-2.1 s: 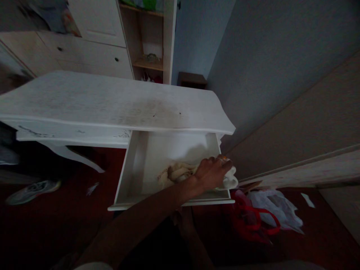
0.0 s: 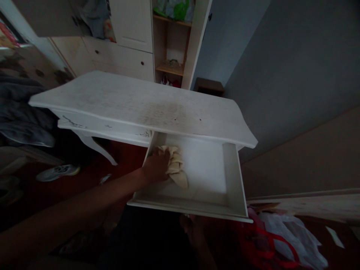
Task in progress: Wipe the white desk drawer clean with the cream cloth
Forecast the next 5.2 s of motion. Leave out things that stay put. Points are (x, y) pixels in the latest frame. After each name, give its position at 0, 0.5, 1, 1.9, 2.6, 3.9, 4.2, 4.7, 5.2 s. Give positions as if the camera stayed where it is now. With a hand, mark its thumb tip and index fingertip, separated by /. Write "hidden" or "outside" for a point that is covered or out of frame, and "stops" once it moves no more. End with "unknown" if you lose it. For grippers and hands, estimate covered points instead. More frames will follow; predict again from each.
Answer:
cream cloth: (173, 163) (183, 145) (217, 157) (223, 195) (210, 178) (163, 186) (170, 165) (191, 134) (159, 104)
left hand: (168, 177)/(168, 151) (182, 152)/(174, 139) (211, 160)/(213, 145) (226, 205)/(227, 189) (229, 198)/(227, 182) (157, 179)/(174, 175) (164, 164)/(177, 157) (181, 140)/(195, 117) (159, 110)/(146, 95)
right hand: (189, 211)/(186, 222) (190, 212)/(185, 222) (182, 215)/(183, 223) (187, 213)/(183, 219) (192, 210)/(186, 214) (190, 211)/(186, 219) (190, 211)/(182, 216) (191, 210)/(183, 217) (191, 211)/(180, 215)

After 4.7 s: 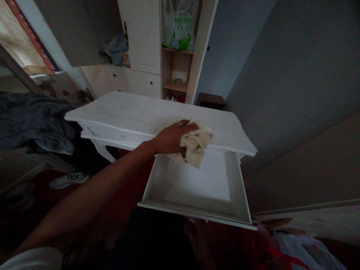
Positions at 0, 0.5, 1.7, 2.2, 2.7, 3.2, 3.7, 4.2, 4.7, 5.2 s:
cream cloth: (195, 142) (167, 117) (165, 116) (165, 116) (164, 116) (163, 117) (157, 119) (167, 150) (195, 159) (202, 168)
white desk drawer: (197, 185) (196, 181) (198, 165) (197, 155) (196, 154) (198, 151) stops
left hand: (186, 147)/(197, 127) (167, 122)/(156, 110) (164, 121)/(155, 110) (164, 121)/(155, 109) (164, 121)/(154, 110) (162, 122)/(154, 110) (156, 127)/(148, 110) (167, 162)/(161, 146) (192, 162)/(187, 150) (201, 170)/(194, 161)
right hand: (196, 215)/(188, 223) (196, 216)/(186, 221) (202, 182)/(191, 186) (200, 158)/(193, 163) (201, 148)/(192, 152) (197, 147)/(193, 158) (213, 123)/(212, 130) (225, 127)/(224, 130) stops

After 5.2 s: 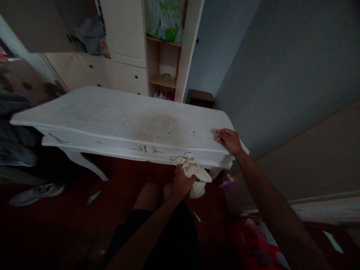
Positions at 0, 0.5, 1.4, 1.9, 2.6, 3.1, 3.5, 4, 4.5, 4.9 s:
cream cloth: (193, 173) (226, 168) (219, 169) (207, 166) (154, 161) (172, 161) (189, 164) (218, 168) (186, 114) (185, 122)
left hand: (193, 176)/(185, 166) (229, 172)/(222, 159) (215, 175)/(221, 166) (197, 171)/(204, 156) (149, 162)/(144, 149) (170, 162)/(156, 154) (190, 168)/(179, 159) (212, 170)/(207, 153) (189, 118)/(180, 106) (168, 130)/(166, 125)

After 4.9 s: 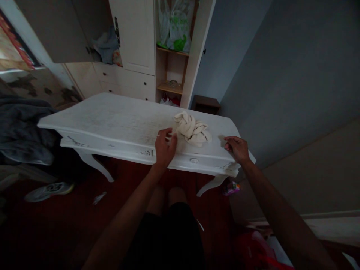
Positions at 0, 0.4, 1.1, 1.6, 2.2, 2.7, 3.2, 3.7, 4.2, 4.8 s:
white desk drawer: (194, 161) (194, 161) (194, 163) (195, 174) (196, 188) (194, 190) (196, 194) (196, 195) stops
left hand: (176, 136)/(174, 132) (186, 167)/(189, 171) (192, 161)/(198, 164) (193, 188)/(200, 194) (195, 216)/(198, 223) (192, 220)/(195, 229) (196, 230)/(199, 239) (194, 233)/(198, 240) (195, 236)/(197, 232) unknown
right hand: (226, 139)/(224, 140) (224, 139)/(222, 141) (225, 137)/(224, 140) (225, 137)/(224, 140) (225, 138)/(224, 141) (226, 139)/(224, 141) (225, 139)/(224, 141) (226, 139)/(224, 141) (220, 137)/(220, 140) (177, 136)/(182, 116)

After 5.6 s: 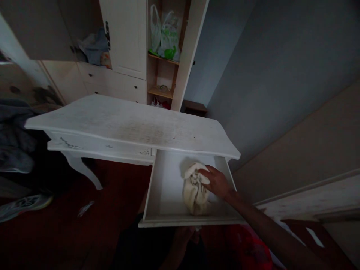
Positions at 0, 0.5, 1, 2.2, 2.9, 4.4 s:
cream cloth: (196, 187) (202, 184) (195, 172) (164, 176) (162, 199) (212, 182)
right hand: (202, 181)/(197, 172) (196, 185)/(210, 165) (197, 160)/(210, 149) (159, 165)/(167, 150) (161, 196)/(153, 184) (212, 165)/(210, 157)

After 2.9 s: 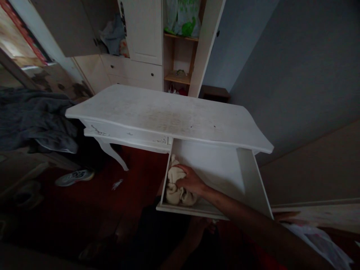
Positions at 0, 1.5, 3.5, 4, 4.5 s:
cream cloth: (178, 186) (232, 175) (186, 177) stops
white desk drawer: (214, 182) (204, 181) (214, 182) stops
right hand: (177, 184)/(169, 171) (233, 157)/(231, 148) unknown

